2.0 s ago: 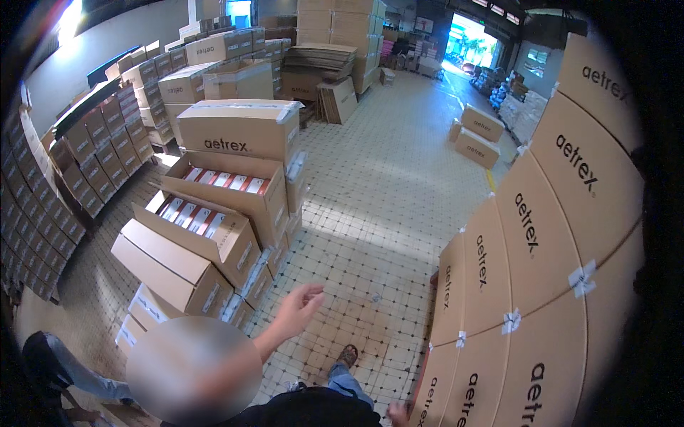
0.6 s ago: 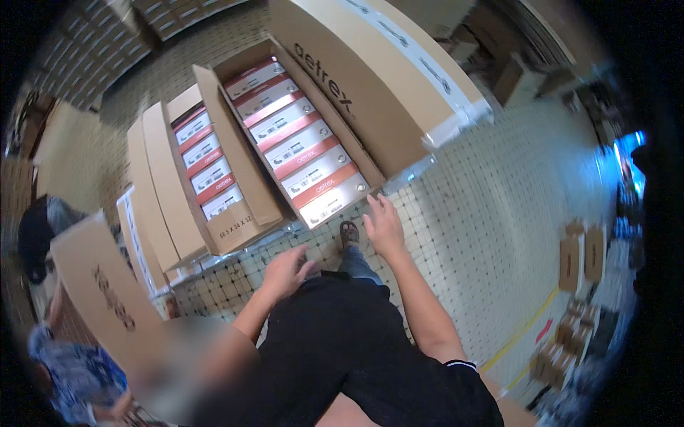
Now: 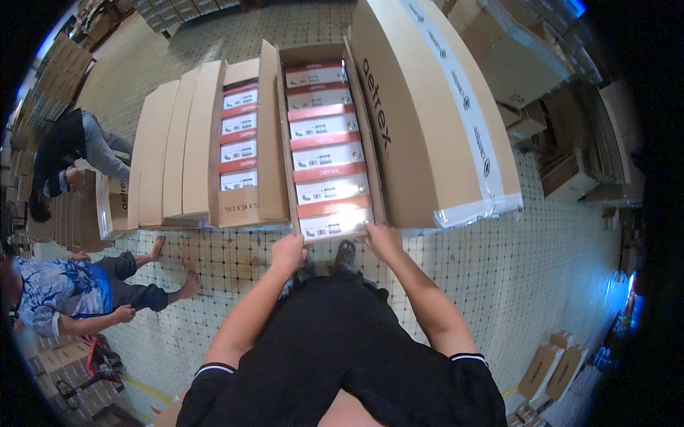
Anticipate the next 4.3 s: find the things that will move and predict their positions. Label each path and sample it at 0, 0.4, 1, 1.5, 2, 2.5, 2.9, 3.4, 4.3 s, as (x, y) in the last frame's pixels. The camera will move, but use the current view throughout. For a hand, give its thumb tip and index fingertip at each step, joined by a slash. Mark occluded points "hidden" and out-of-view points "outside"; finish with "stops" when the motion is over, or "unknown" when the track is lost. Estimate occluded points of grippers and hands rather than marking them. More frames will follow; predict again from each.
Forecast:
brown cardboard carton of shoeboxes: (326, 144) (322, 131) (328, 112) (330, 107) (331, 105) (332, 104) (335, 105) (335, 113) (331, 148)
left hand: (306, 249)/(300, 245) (302, 232)/(290, 227) (289, 64)/(273, 73) (291, 35)/(273, 48) (292, 32)/(274, 45) (293, 31)/(277, 43) (297, 33)/(281, 45) (301, 59)/(283, 69) (309, 235)/(303, 218)
right hand: (364, 239)/(370, 232) (362, 224)/(375, 218) (357, 85)/(365, 40) (361, 71)/(359, 14) (363, 67)/(362, 12) (365, 68)/(365, 12) (365, 70)/(366, 15) (370, 97)/(373, 38) (353, 223)/(360, 207)

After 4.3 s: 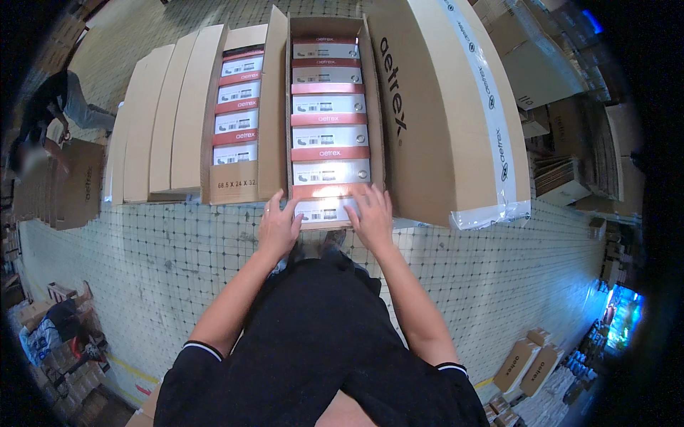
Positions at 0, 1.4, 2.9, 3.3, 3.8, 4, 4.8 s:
brown cardboard carton of shoeboxes: (240, 111) (240, 111) (240, 111) (237, 108) (236, 107) (218, 111) (216, 106)
left hand: (300, 219)/(295, 200) (306, 231)/(298, 211) (305, 231)/(299, 216) (248, 182)/(242, 170) (244, 181)/(242, 163) (236, 206)/(233, 195) (218, 201)/(210, 197)
right hand: (349, 209)/(357, 192) (354, 214)/(357, 210) (354, 214)/(356, 210) (357, 216)/(360, 210) (277, 258)/(280, 249) (275, 240)/(281, 222) (269, 194)/(278, 186)

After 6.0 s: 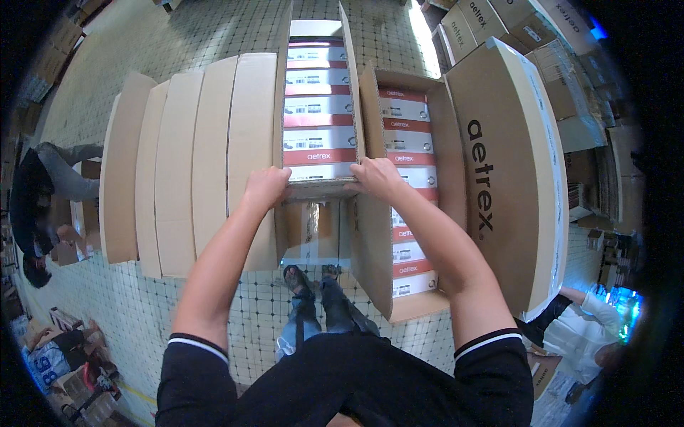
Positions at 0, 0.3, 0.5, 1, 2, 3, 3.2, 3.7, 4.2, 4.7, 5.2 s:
brown cardboard carton of shoeboxes: (318, 109) (317, 130) (317, 176) (330, 224) (330, 233) (315, 220) (316, 221) (319, 212) (322, 207) stops
left hand: (286, 191)/(283, 179) (283, 217)/(281, 215) (286, 277)/(281, 273) (289, 181)/(250, 178) (288, 232)/(252, 225) (296, 295)/(290, 292) (295, 294)/(289, 291) (295, 302)/(284, 294) stops
right hand: (350, 185)/(360, 173) (354, 213)/(358, 210) (361, 272)/(362, 268) (386, 199)/(412, 166) (379, 238)/(397, 213) (371, 306)/(382, 289) (365, 284)/(382, 265) (379, 273)/(395, 255) (376, 275)/(394, 257) stops

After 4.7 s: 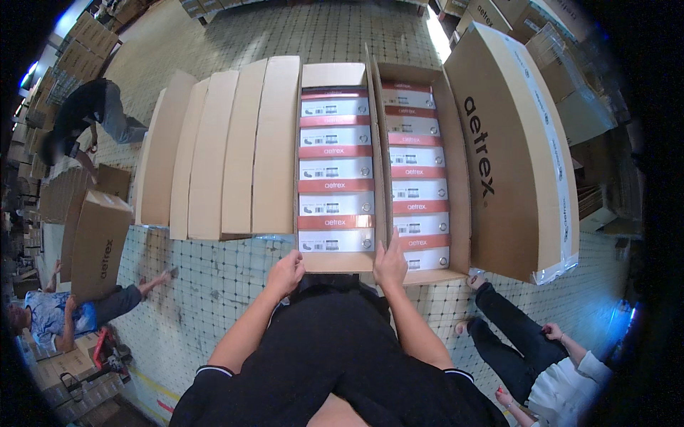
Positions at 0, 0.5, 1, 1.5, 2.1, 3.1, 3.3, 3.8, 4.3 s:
brown cardboard carton of shoeboxes: (336, 165) (333, 167) (333, 166) (333, 160) (329, 139) (324, 131) (325, 120) (329, 127) (325, 153)
left hand: (303, 265)/(298, 258) (302, 266)/(299, 256) (302, 266)/(300, 256) (310, 220)/(300, 193) (300, 170)/(294, 174) (298, 175)/(293, 175) (298, 177)/(292, 176) (300, 173)/(294, 175) (271, 235)/(250, 206)
right hand: (380, 244)/(397, 228) (379, 245)/(397, 229) (380, 245)/(397, 228) (380, 248)/(397, 231) (354, 143)/(351, 143) (357, 63)/(352, 69) (345, 32)/(337, 41) (294, 259)/(307, 271) (281, 265)/(287, 258)

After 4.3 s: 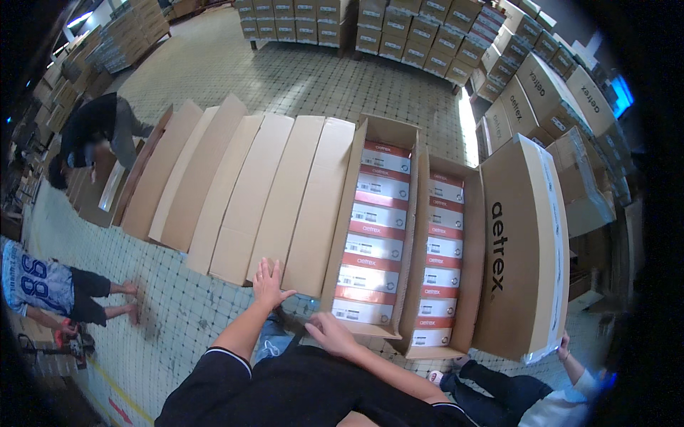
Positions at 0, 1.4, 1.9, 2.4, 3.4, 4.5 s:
brown cardboard carton of shoeboxes: (301, 203) (308, 204) (310, 195) (310, 194) (295, 230) (299, 236)
left hand: (293, 292)/(279, 260) (248, 267)/(240, 268) (248, 108)/(240, 119) (251, 100)/(243, 111) (241, 316)/(237, 309) (247, 280)/(253, 256)
right hand: (308, 327)/(313, 320) (323, 286)/(332, 296) (350, 118)/(368, 131) (350, 108)/(369, 121) (313, 325)/(320, 330) (271, 301)/(285, 285)

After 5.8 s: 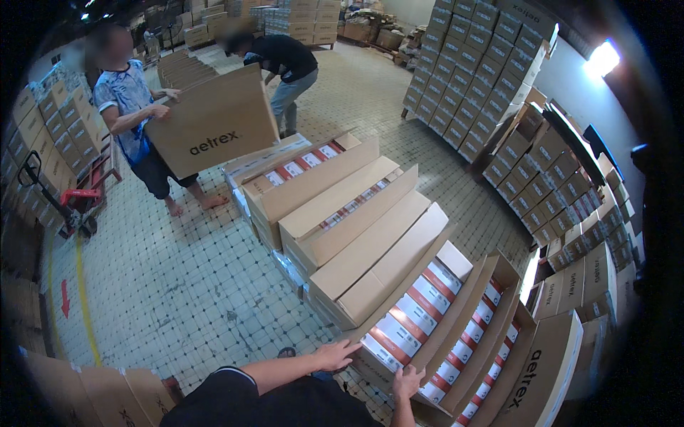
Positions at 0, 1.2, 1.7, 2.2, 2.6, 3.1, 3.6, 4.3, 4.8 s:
left hand: (350, 362)/(360, 345) (342, 358)/(352, 341) (345, 359)/(347, 353) (342, 358)/(343, 353) (337, 360)/(341, 356) (326, 358)/(332, 353) stops
right hand: (400, 371)/(410, 368) (398, 371)/(406, 366) (389, 381)/(401, 378) (390, 386)/(393, 391) (384, 399)/(392, 398) stops

